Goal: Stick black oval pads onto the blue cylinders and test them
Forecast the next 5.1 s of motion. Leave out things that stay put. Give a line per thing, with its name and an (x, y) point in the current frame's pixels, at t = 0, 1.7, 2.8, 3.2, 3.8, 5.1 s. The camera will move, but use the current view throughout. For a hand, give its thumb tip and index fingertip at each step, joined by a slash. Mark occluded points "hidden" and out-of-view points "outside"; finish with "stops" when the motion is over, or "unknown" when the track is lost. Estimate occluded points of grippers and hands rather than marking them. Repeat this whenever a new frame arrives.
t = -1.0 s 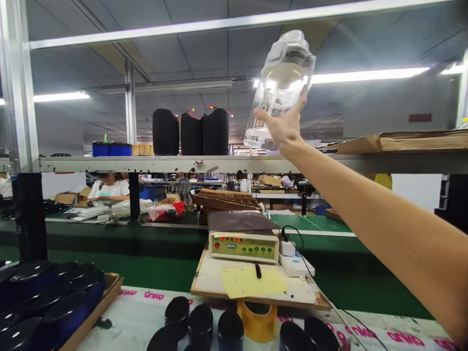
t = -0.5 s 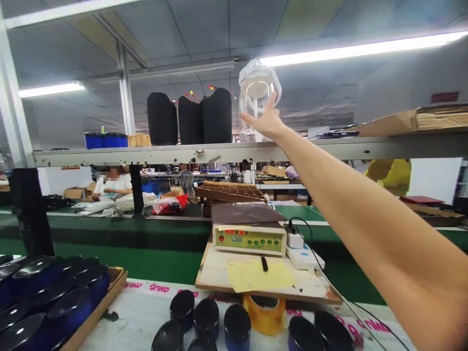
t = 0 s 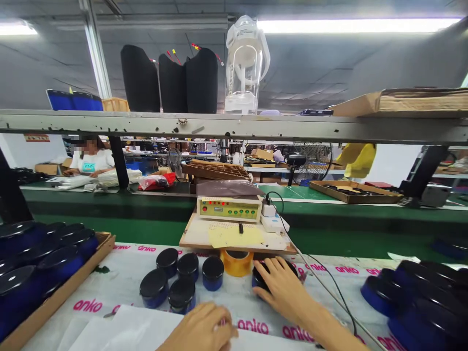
nearly empty white backing sheet: (146, 331) outside outside outside stops
blue cylinder with black top: (263, 278) (223, 296) (223, 296) (223, 296) (231, 302) (231, 301)
black oval pad: hidden outside hidden hidden (236, 294) (234, 298)
left hand: (233, 341)/(240, 334) outside outside (218, 324)/(207, 288) (234, 327)/(230, 281) (235, 325)/(230, 281)

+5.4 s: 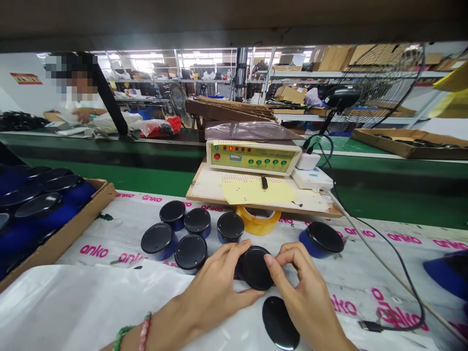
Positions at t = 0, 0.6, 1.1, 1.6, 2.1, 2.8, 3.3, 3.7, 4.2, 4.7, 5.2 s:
blue cylinder with black top: (230, 228) (230, 228) (230, 228) (230, 228) (230, 228) (238, 232) (239, 235) (239, 236) (238, 237) (246, 249) (233, 234)
black oval pad: (281, 323) (281, 323) (275, 324) (268, 334) (354, 295) (243, 228) (242, 231) (243, 233) (242, 232) (249, 246) hidden
left hand: (255, 291)/(250, 242) (258, 293)/(253, 245) (243, 286)/(245, 256) (235, 302)/(242, 297) (230, 267)/(227, 226) (245, 243)/(232, 211) (247, 245)/(232, 213) (246, 247)/(233, 215) (247, 247)/(230, 214) (253, 263)/(237, 227) (232, 241)/(231, 213)
right hand: (270, 254)/(276, 269) (251, 248)/(251, 254) (297, 331)/(274, 337) outside/(266, 344) (387, 309)/(387, 308) (256, 217)/(255, 226) (253, 218)/(255, 230) (254, 222)/(259, 233) (253, 224)/(258, 234) (234, 240)/(237, 222) (232, 218)/(233, 226)

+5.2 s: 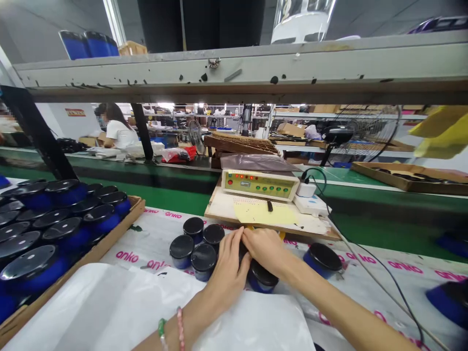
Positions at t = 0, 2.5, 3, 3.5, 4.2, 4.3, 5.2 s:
blue cylinder with black top: (245, 250) (235, 254) stops
blue cylinder with black top: (322, 260) (322, 260) (322, 260) (322, 260) (306, 277) stops
right hand: (245, 234)/(245, 241) (292, 303)/(283, 300) outside/(257, 347) unknown

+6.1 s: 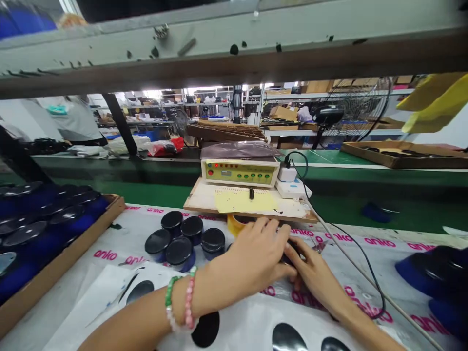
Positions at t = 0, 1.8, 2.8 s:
black oval pad: hidden (168, 270) (181, 250)
left hand: (293, 266)/(285, 230) (152, 297)/(153, 264) (186, 268)/(178, 236)
right hand: (280, 241)/(277, 236) (170, 258)/(186, 268) (186, 233)/(192, 245)

